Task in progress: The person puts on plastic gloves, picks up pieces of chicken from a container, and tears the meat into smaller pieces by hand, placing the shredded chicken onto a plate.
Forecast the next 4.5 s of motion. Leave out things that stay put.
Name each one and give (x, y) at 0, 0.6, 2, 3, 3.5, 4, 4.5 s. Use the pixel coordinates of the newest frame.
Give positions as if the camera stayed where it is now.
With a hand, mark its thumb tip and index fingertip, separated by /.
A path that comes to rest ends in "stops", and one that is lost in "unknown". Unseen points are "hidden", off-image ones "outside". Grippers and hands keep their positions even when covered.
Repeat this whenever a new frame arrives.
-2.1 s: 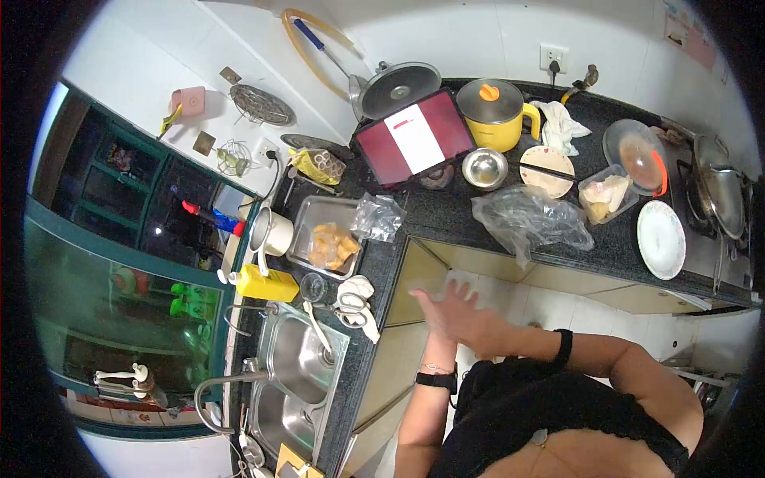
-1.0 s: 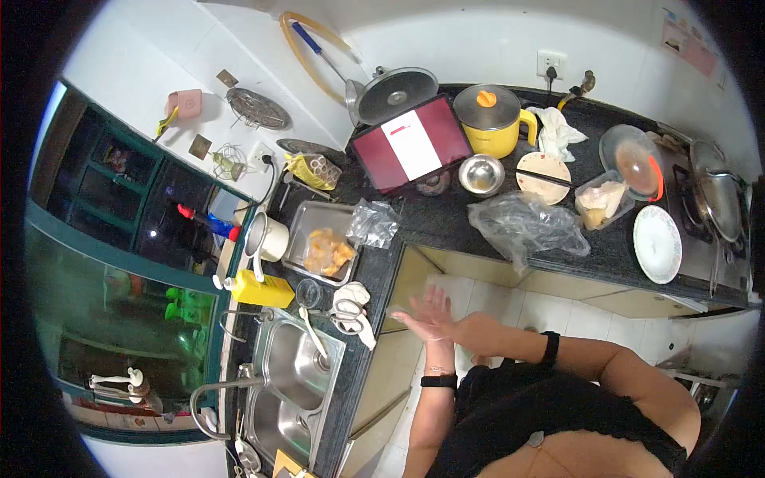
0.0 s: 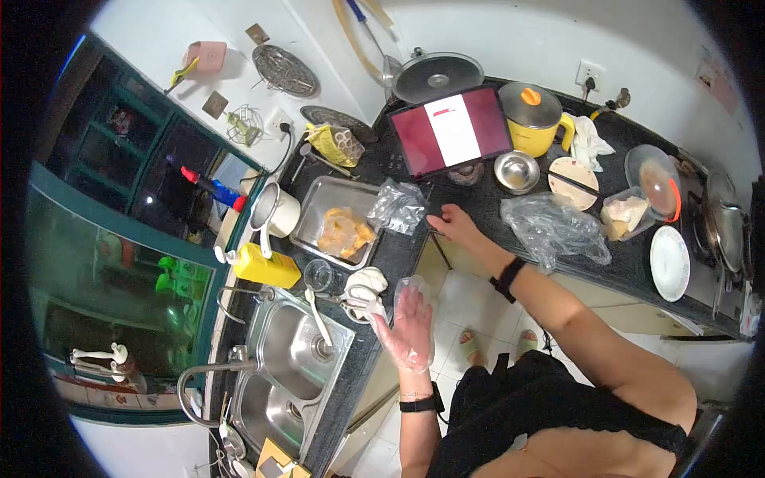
clear plastic glove: (398, 207) (421, 245) (575, 371) (633, 385) (657, 364) (666, 363) (667, 366)
left hand: (371, 318)/(409, 290) (394, 290)/(415, 283) (554, 372)/(543, 373) (632, 420)/(627, 419) (635, 402)/(631, 397) (632, 392)/(627, 389) (637, 388)/(633, 383)
right hand: (428, 224)/(440, 207) (437, 245)/(444, 240) (580, 391)/(594, 376) (619, 415)/(621, 401) (663, 378)/(648, 361) (674, 376)/(666, 349) (680, 371)/(668, 339)

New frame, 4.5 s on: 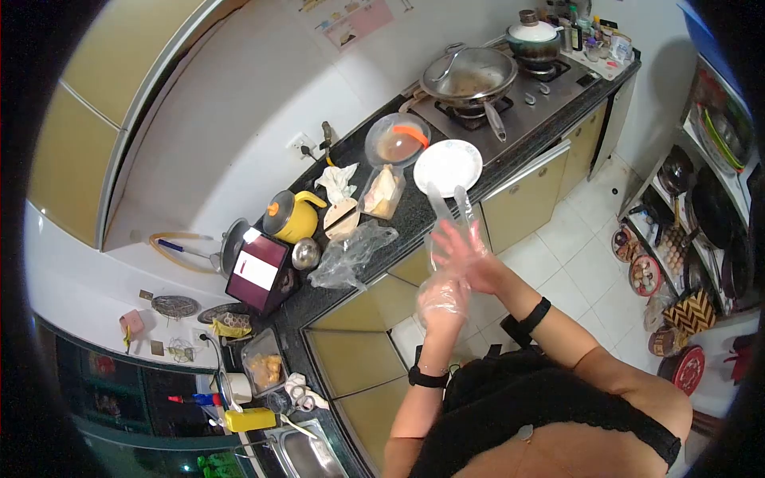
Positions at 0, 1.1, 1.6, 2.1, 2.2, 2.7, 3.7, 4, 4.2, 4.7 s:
clear plastic food container: (382, 192) (382, 192) (382, 192) (378, 193) (382, 193) (374, 193) (358, 193) (359, 180) stops
large cooked chicken piece with skin: (384, 188) (384, 188) (384, 188) (384, 188) (381, 196) (385, 199) (382, 184) (378, 181) (375, 178) (370, 176)
left hand: (460, 280)/(454, 281) (476, 300)/(471, 302) (427, 262)/(422, 265) (360, 225)/(353, 216) (362, 222)/(356, 213) (377, 216)/(373, 214) (366, 205)/(367, 204) (372, 196)/(372, 187) (374, 191)/(370, 180) (375, 190)/(366, 185)
right hand: (475, 224)/(441, 224) (443, 227)/(419, 238) (382, 218)/(381, 212) (377, 190)/(372, 183) (384, 191)/(378, 186) (389, 191)/(384, 188) (377, 180)/(389, 182) (374, 177)/(379, 183) (374, 175)/(377, 179) (364, 168)/(364, 159)

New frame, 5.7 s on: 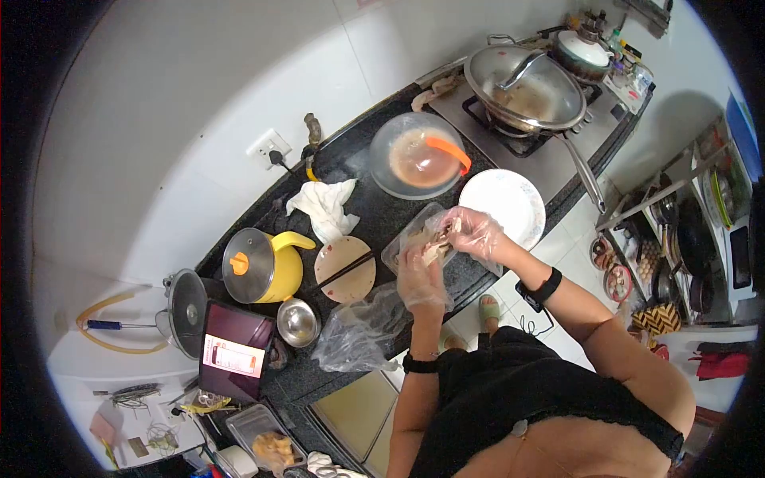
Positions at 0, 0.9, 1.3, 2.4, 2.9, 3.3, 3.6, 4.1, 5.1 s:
large cooked chicken piece with skin: (438, 241) (428, 239) (428, 244) (462, 220) (430, 251) (417, 250) stops
long strip of chicken meat: hidden hidden hidden (363, 259) (406, 237) (463, 209) (470, 208) (479, 209) (490, 210)
left hand: (436, 263)/(424, 244) (438, 256)/(431, 251) (434, 256)/(424, 247) (346, 285)/(336, 280) (385, 269)/(388, 255) (460, 251)/(450, 230) (473, 247)/(464, 226) (486, 243)/(476, 222) (484, 242)/(482, 225)
right hand: (450, 237)/(442, 227) (449, 258)/(442, 233) (451, 256)/(440, 241) (471, 218)/(465, 206) (436, 247)/(434, 217) (458, 243)/(453, 215) (475, 239)/(469, 216) (485, 234)/(478, 217) (493, 232)/(489, 223)

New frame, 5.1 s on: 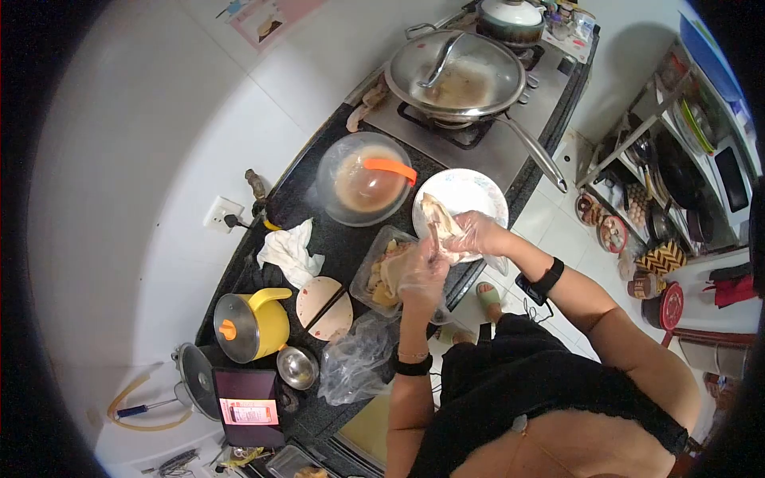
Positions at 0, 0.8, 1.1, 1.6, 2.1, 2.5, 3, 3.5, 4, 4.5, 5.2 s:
long strip of chicken meat: (440, 223) (451, 221) (456, 226) (453, 217) (452, 215) (450, 211) (452, 215) (450, 213) (458, 215) (473, 216) (490, 200)
small shred of chicken: hidden hidden hidden hidden hidden hidden hidden hidden hidden (426, 231) (436, 211)
left hand: (440, 259)/(435, 241) (437, 248)/(432, 222) (434, 251)/(433, 227) (439, 247)/(433, 220) (452, 243)/(437, 218) (453, 239)/(434, 222) (443, 245)/(439, 229) (446, 239)/(444, 227) (436, 244)/(433, 225) (412, 253)/(407, 222) (438, 239)/(433, 233)
right hand: (447, 246)/(443, 236) (460, 236)/(454, 235) (466, 237)/(465, 243) (461, 232)/(453, 231) (453, 241)/(450, 229) (450, 238)/(451, 230) (458, 238)/(456, 236) (464, 236)/(458, 238) (477, 229)/(476, 224) (501, 210)/(496, 205) (505, 202)/(508, 192)

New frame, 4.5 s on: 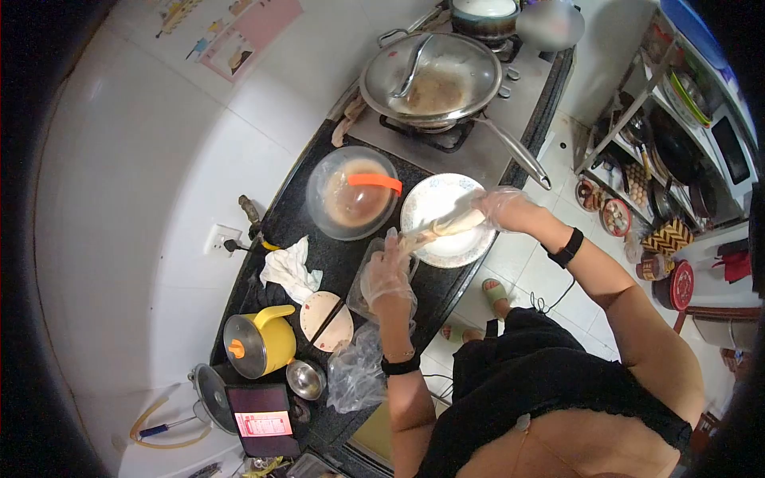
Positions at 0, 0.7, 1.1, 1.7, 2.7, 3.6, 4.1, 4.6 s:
long strip of chicken meat: (457, 222) (473, 204) (462, 214) (460, 227) (472, 214) (388, 447) (401, 428) (463, 240)
small shred of chicken: (415, 240) (425, 217) (461, 196) stops
left hand: (399, 264)/(391, 235) (426, 248)/(422, 241) (463, 227)/(454, 213) (449, 223)/(448, 223) (404, 247)/(407, 245) outside outside (449, 343)/(445, 335)
right hand: (485, 213)/(480, 209) (489, 205)/(490, 194) (475, 228)/(486, 211) (481, 236)/(483, 222) (468, 239)/(469, 231) (406, 456)/(404, 449) (415, 442)/(408, 433) (456, 263)/(468, 247)

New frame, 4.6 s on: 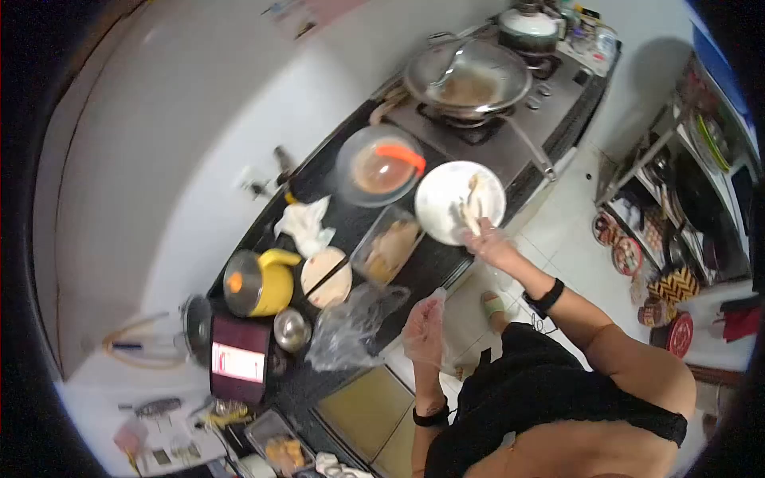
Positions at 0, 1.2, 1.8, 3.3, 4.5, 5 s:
long strip of chicken meat: (471, 217) (458, 201) (459, 202) (469, 208) (469, 209) (443, 209)
left hand: (438, 308)/(436, 300) (466, 207)/(465, 199) (463, 215)/(465, 211) (473, 235)/(473, 214) (476, 217)/(477, 202) (455, 219)/(457, 225)
right hand: (460, 235)/(475, 228) (478, 173)/(464, 171) (466, 200)/(456, 170) (480, 209)/(470, 199) (478, 201)/(465, 195) (441, 202)/(432, 206)

